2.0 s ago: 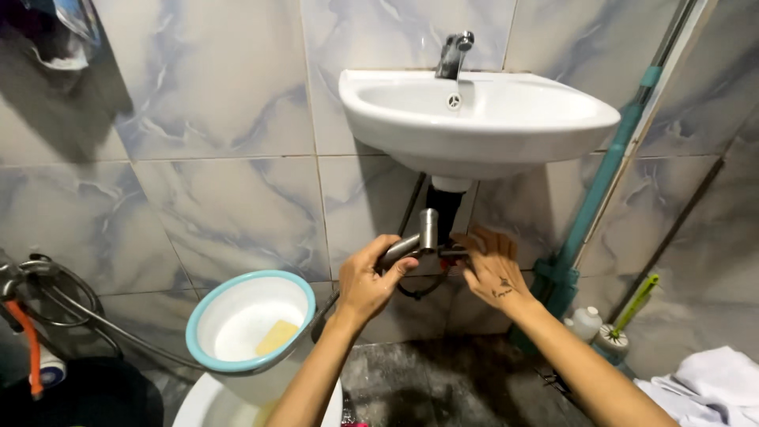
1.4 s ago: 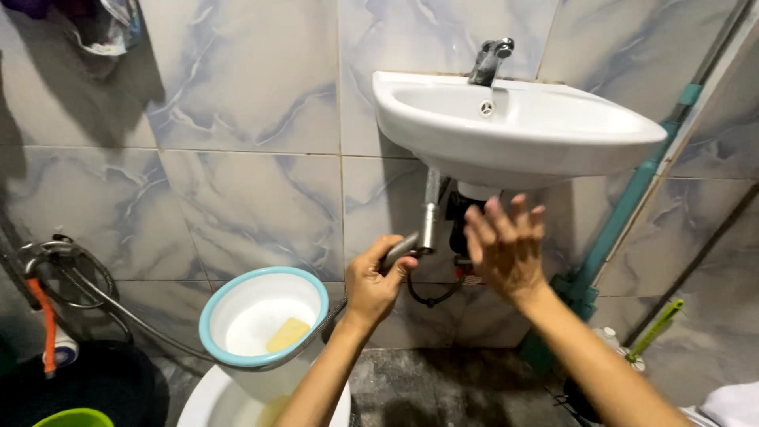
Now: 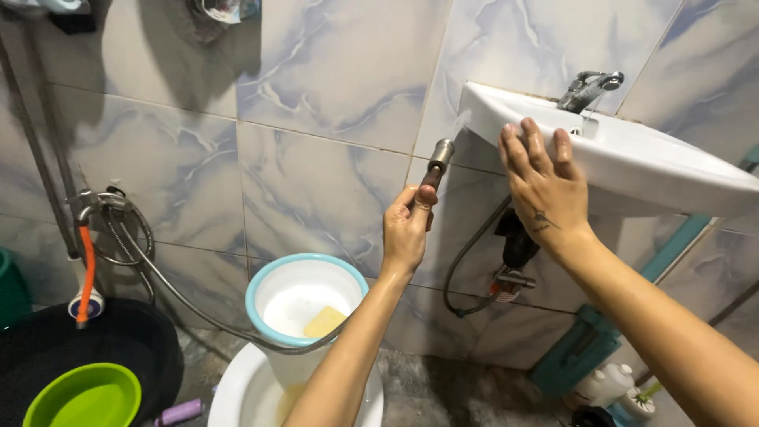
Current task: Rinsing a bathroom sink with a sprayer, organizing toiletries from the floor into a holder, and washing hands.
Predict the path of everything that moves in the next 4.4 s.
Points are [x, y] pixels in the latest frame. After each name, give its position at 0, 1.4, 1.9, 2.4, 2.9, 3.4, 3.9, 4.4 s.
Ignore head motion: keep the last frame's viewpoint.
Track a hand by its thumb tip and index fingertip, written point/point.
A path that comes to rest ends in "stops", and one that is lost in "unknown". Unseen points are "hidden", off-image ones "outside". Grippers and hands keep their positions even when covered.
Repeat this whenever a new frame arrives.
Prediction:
metal bidet sprayer: [434, 173] [562, 251] [532, 249] [547, 261] [539, 257] [456, 212] [451, 206] [558, 301]
left hand: [426, 187]/[435, 206] [563, 268]/[551, 256] [539, 266]/[529, 259] [555, 276]/[540, 271] [547, 272]/[533, 262] [446, 225]/[470, 243] [440, 218]/[461, 237] [554, 314]/[546, 289]
right hand: [520, 168]/[506, 131] [631, 227]/[711, 198] [630, 255]/[704, 233] [561, 274]/[591, 237] [594, 278]/[618, 239] [619, 237]/[645, 210] [576, 228]/[569, 198] [624, 287]/[636, 244]

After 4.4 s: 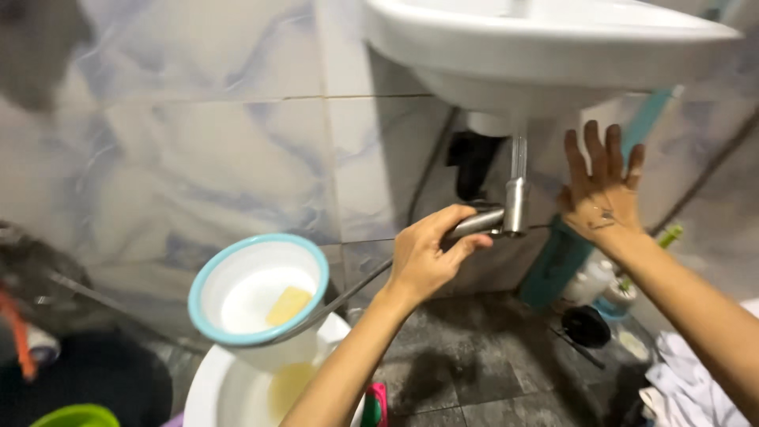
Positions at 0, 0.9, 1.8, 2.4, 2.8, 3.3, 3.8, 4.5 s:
metal bidet sprayer: [486, 222] [715, 228] [699, 233] [735, 223] [738, 218] [729, 223] [688, 216] [549, 197]
left hand: [484, 236]/[474, 212] [726, 252]/[679, 218] [708, 257]/[673, 217] [741, 245]/[696, 212] [742, 241]/[697, 205] [738, 245]/[686, 211] [699, 241]/[645, 219] [567, 216]/[530, 212]
right hand: [570, 185]/[571, 136] [644, 170]/[659, 144] [697, 139]/[678, 118] [750, 63]/[721, 41] [720, 53]/[670, 45] [731, 60]/[693, 43] [679, 98]/[638, 82] [660, 116]/[613, 100]

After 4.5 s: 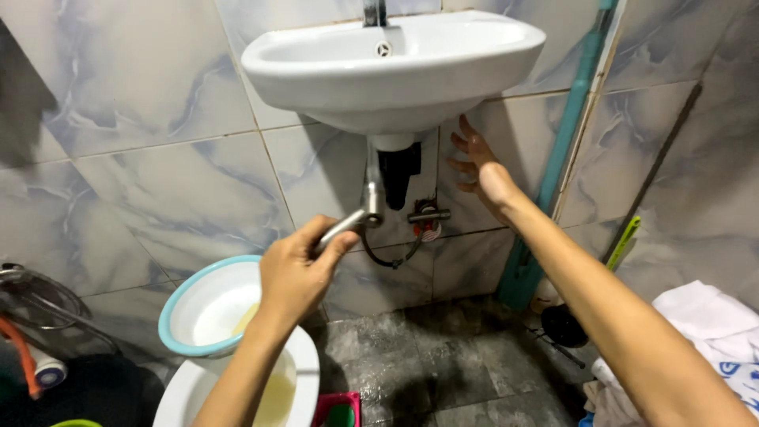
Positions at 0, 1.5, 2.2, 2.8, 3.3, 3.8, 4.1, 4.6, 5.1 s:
metal bidet sprayer: [351, 221] outside outside outside outside outside outside outside outside
left hand: [357, 237]/[345, 234] outside outside outside outside outside outside outside outside
right hand: [477, 132]/[463, 117] [329, 79]/[356, 120] [364, 110]/[360, 111] [326, 80]/[311, 72] [385, 108]/[384, 110] [432, 87]/[426, 95] [427, 82]/[422, 89] [368, 46]/[365, 48] [63, 26]/[68, 28]

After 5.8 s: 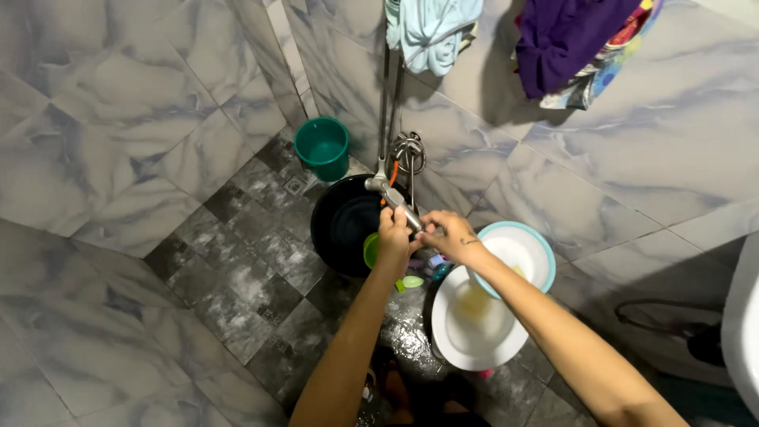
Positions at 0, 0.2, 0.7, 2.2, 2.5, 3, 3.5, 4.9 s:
metal bidet sprayer: [395, 199] [384, 197] [423, 161] [409, 136] [409, 137] [418, 135] stops
left hand: [399, 208]/[403, 207] [390, 207]/[396, 208] [407, 192]/[401, 185] [387, 183]/[388, 181] [386, 187]/[386, 185] [385, 187]/[386, 185] [425, 200]/[426, 200] [406, 252]/[403, 241]
right hand: [420, 237]/[423, 223] [410, 230]/[411, 219] [440, 188]/[445, 177] [432, 159]/[425, 144] [433, 159]/[427, 145] [433, 173]/[437, 157] [499, 237]/[496, 234] [511, 228]/[503, 219]

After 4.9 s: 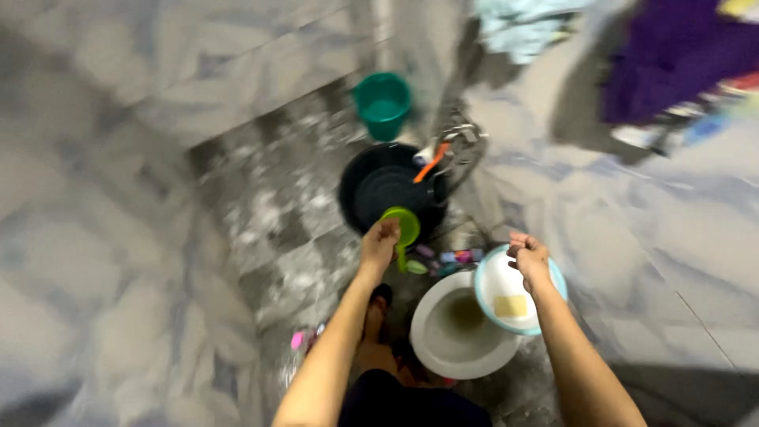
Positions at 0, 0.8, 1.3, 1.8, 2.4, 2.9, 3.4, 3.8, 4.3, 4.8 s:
cup holder with toothpaste and toothbrushes: [321, 330] [321, 330] [321, 330] [321, 330] [316, 306] [318, 305] [337, 302] [369, 338] outside outside
left hand: [396, 233]/[397, 222] [266, 330]/[260, 319] [300, 339]/[296, 334] [338, 332]/[333, 321] [357, 331]/[355, 317] [353, 331]/[349, 317] [357, 324]/[353, 309] [383, 346]/[378, 324] [510, 417]/[504, 382] outside
right hand: [512, 248]/[508, 236] [354, 260]/[342, 239] [349, 298]/[334, 271] [356, 305]/[342, 277] [329, 315]/[321, 310] [331, 315]/[322, 305] [352, 311]/[349, 294] [381, 334]/[386, 310] [505, 408]/[531, 374] outside

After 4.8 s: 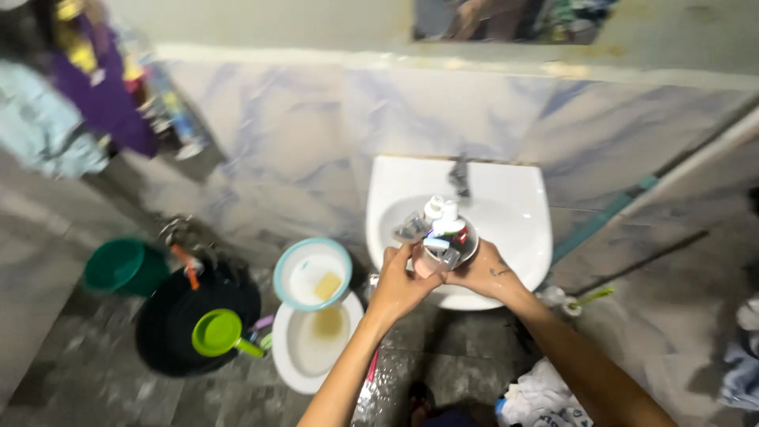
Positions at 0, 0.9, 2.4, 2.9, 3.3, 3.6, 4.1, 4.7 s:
cup holder with toothpaste and toothbrushes: [445, 241] [553, 142] [543, 125] [552, 129] [552, 129] [552, 129] hidden hidden
left hand: [441, 277]/[420, 238] [518, 178]/[524, 156] [519, 162]/[521, 131] [504, 165]/[502, 146] [455, 185]/[454, 170] [382, 243]/[377, 227] [246, 396]/[233, 383] outside
right hand: [437, 276]/[444, 239] [529, 180]/[539, 165] [523, 158]/[535, 139] [539, 181]/[564, 168] [512, 193]/[530, 184] [458, 215]/[467, 204] [310, 301]/[306, 288] outside

